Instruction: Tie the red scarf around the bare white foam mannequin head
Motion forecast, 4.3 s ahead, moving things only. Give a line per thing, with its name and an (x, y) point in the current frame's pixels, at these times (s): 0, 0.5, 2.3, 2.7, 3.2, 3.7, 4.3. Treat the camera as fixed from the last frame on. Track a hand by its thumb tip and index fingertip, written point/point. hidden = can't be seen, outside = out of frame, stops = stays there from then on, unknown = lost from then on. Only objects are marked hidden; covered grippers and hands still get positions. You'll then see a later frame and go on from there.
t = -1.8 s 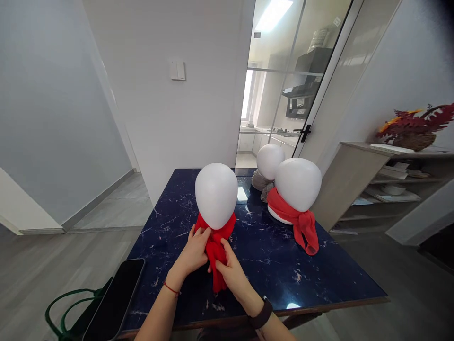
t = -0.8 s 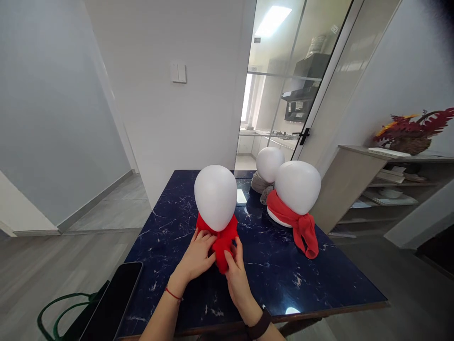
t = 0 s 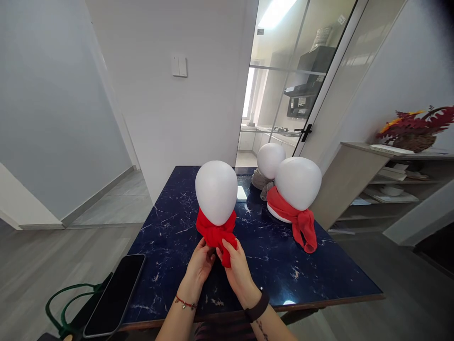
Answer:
bright red scarf: (217, 236) (217, 237) (215, 239) (216, 247) (215, 243) (215, 246) (216, 248)
left hand: (215, 243)/(211, 235) (206, 242)/(202, 248) unknown
right hand: (224, 239)/(226, 234) (225, 238)/(228, 231) (214, 266)/(205, 266) (230, 242)/(230, 241) (227, 228)/(227, 233) (221, 242)/(228, 236) (240, 232)/(242, 225)

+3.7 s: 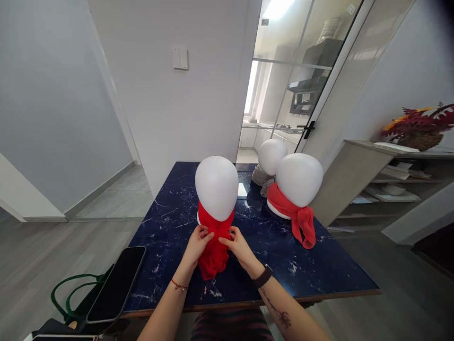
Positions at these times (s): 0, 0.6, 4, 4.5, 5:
white foam mannequin head: (216, 189) (216, 189) (364, 232) (353, 223) (353, 223)
bright red scarf: (215, 241) (215, 242) (354, 285) (346, 276) (344, 274)
left hand: (216, 231)/(208, 230) (198, 227)/(196, 224) (336, 278)/(321, 245) (324, 264)/(312, 234) (311, 272)/(311, 248)
right hand: (221, 237)/(228, 230) (239, 227)/(241, 220) (360, 276)/(351, 261) (344, 263)/(336, 244) (380, 279)/(381, 265)

